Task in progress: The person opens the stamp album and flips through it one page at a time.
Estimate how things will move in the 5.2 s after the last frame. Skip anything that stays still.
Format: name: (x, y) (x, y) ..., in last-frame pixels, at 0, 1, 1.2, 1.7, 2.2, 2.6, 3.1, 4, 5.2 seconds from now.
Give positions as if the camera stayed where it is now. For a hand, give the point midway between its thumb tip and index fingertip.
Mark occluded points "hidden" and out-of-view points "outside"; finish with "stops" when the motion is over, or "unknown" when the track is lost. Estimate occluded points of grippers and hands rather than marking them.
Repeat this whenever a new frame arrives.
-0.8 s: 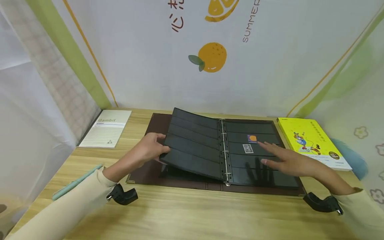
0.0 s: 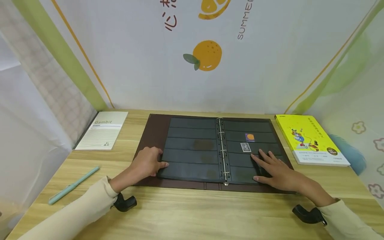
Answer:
black album page with two stamps: (253, 149) (253, 149) (253, 149) (254, 149) (254, 149) (257, 140) (253, 132) (244, 130) (204, 135)
right hand: (253, 168) (264, 125) (266, 120) (277, 131) (285, 144) (289, 132) (286, 117) (269, 109) (247, 117)

